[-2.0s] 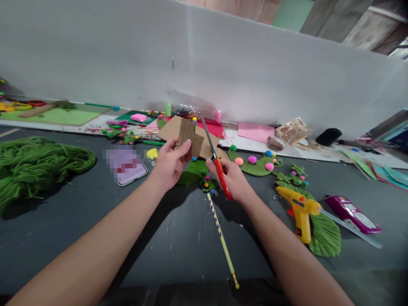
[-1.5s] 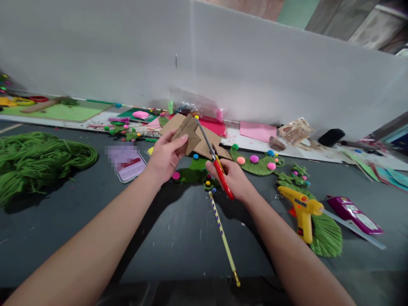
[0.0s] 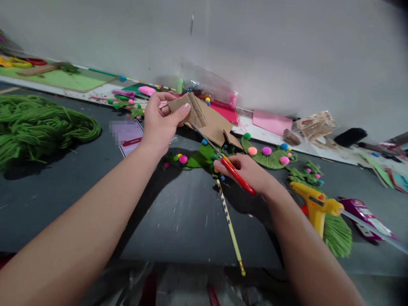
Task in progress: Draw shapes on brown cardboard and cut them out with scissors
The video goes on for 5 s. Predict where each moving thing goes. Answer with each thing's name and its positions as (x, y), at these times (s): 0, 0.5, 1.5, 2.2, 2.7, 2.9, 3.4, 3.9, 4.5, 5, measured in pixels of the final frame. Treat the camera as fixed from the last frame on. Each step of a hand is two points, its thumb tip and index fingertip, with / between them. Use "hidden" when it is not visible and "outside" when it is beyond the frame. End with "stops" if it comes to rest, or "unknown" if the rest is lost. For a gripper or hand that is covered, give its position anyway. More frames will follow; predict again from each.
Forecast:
small brown cardboard piece with drawn star: (190, 110) (190, 109) (190, 109) (190, 109) (190, 109) (192, 110) (189, 108) (188, 108) (188, 109) (181, 104)
left hand: (193, 106)/(173, 101) (191, 105)/(172, 102) (189, 105)/(172, 102) (191, 105)/(173, 102) (194, 104)/(174, 102) (194, 104)/(175, 102) (190, 104)/(171, 100) (189, 103)/(171, 100) (189, 104)/(171, 101) (185, 97)/(165, 98)

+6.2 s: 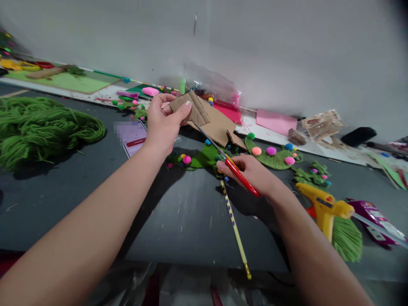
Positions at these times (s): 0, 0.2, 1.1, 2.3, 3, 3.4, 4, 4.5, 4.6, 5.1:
small brown cardboard piece with drawn star: (192, 109) (192, 109) (190, 107) (193, 111) (194, 112) (194, 112) (194, 112) (197, 115) (208, 126) (225, 141)
scissors with red and yellow handles: (226, 158) (225, 159) (225, 158) (224, 158) (224, 159) (225, 159) (220, 162) (246, 140) (255, 134) (259, 131)
left hand: (193, 103)/(174, 101) (195, 104)/(176, 102) (191, 101)/(172, 100) (194, 107)/(177, 104) (193, 108)/(177, 105) (196, 108)/(178, 105) (194, 107)/(176, 105) (202, 116)/(195, 110) (213, 125)/(207, 119) (229, 142)/(220, 138)
right hand: (215, 170)/(239, 175) (215, 170)/(239, 176) (215, 169)/(240, 174) (215, 169)/(238, 174) (215, 170)/(238, 175) (215, 170)/(239, 177) (213, 174)/(237, 180) (233, 142)/(242, 161) (240, 135)/(238, 150) (234, 143)/(242, 145)

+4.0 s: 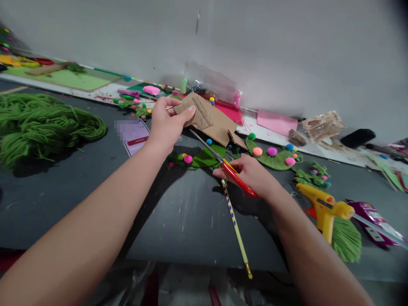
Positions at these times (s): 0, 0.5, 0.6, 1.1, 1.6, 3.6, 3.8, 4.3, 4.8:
small brown cardboard piece with drawn star: (196, 111) (199, 114) (210, 126) (226, 141) (227, 142) (210, 122) stops
scissors with red and yellow handles: (222, 162) (248, 140) (257, 134) (261, 132) (262, 131) (235, 144) stops
left hand: (196, 107)/(178, 104) (205, 116)/(197, 110) (215, 124)/(209, 119) (231, 142)/(222, 138) (231, 144)/(223, 138) (217, 121)/(209, 117) (218, 123)/(209, 119) (216, 122)/(208, 120) (215, 120)/(208, 117)
right hand: (214, 174)/(238, 180) (235, 142)/(243, 161) (242, 135)/(240, 150) (236, 143)/(244, 145) (237, 144)/(246, 145) (226, 149)/(236, 164) (225, 154)/(238, 168) stops

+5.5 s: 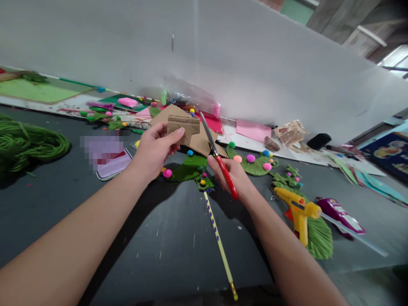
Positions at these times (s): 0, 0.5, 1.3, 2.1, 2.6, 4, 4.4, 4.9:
small brown cardboard piece with drawn star: (183, 128) (169, 121) (173, 123) (173, 122) (172, 121) (182, 109) (195, 97) (190, 100)
scissors with red and yellow handles: (217, 156) (212, 162) (210, 163) (210, 163) (210, 163) (213, 158) (218, 155) (214, 158)
left hand: (188, 132)/(183, 128) (171, 117)/(169, 112) (175, 120)/(173, 114) (174, 120)/(173, 112) (175, 119)/(173, 113) (178, 115)/(179, 126) (234, 191)/(225, 180) (234, 192)/(222, 180)
right hand: (205, 163)/(219, 176) (206, 171)/(224, 181) (202, 170)/(220, 183) (203, 170)/(221, 184) (201, 172)/(222, 183) (202, 165)/(220, 182) (206, 163)/(217, 178) (201, 166)/(210, 181)

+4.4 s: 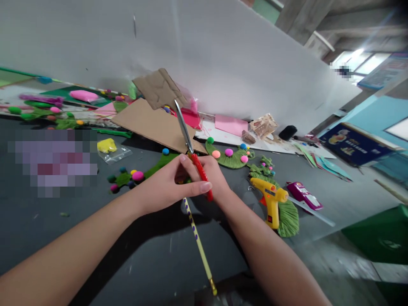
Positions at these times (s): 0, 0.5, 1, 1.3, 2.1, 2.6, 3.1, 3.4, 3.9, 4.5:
small brown cardboard piece with drawn star: (159, 89) (155, 93) (154, 92) (156, 93) (131, 111) (133, 118) (137, 115) (141, 117) stops
scissors with red and yellow handles: (191, 152) (187, 155) (188, 156) (188, 155) (178, 162) (189, 159) (182, 168) stops
left hand: (208, 189)/(200, 177) (208, 189)/(197, 177) (208, 189)/(196, 178) (207, 191)/(196, 177) (137, 118)/(127, 116) (131, 119)/(124, 104) (122, 109)/(122, 109) (123, 109)/(125, 110) stops
right hand: (180, 161)/(194, 176) (174, 165)/(186, 180) (175, 166)/(189, 180) (174, 164)/(186, 180) (166, 177)/(194, 184) (177, 172)/(201, 179) (172, 185)/(199, 187) (171, 181)/(199, 184) stops

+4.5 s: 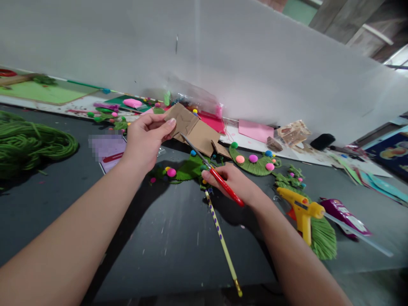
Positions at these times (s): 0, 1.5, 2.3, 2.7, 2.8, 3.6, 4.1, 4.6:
small brown cardboard piece with drawn star: (180, 122) (181, 123) (181, 124) (183, 128) (184, 128) (184, 128) (163, 119) (202, 141)
scissors with red and yellow handles: (210, 168) (210, 170) (210, 169) (214, 168) (214, 168) (213, 168) (214, 170) (236, 144)
left hand: (168, 114)/(168, 114) (171, 116)/(170, 116) (169, 119)/(169, 120) (174, 125)/(171, 126) (172, 123)/(171, 125) (179, 130)/(172, 125) (159, 115)/(158, 115) (206, 147)/(203, 137)
right hand: (200, 179)/(224, 184) (199, 181)/(221, 187) (202, 178)/(220, 185) (207, 183)/(226, 187) (207, 182)/(226, 188) (204, 177)/(228, 182) (205, 181)/(229, 183) (217, 152)/(222, 160)

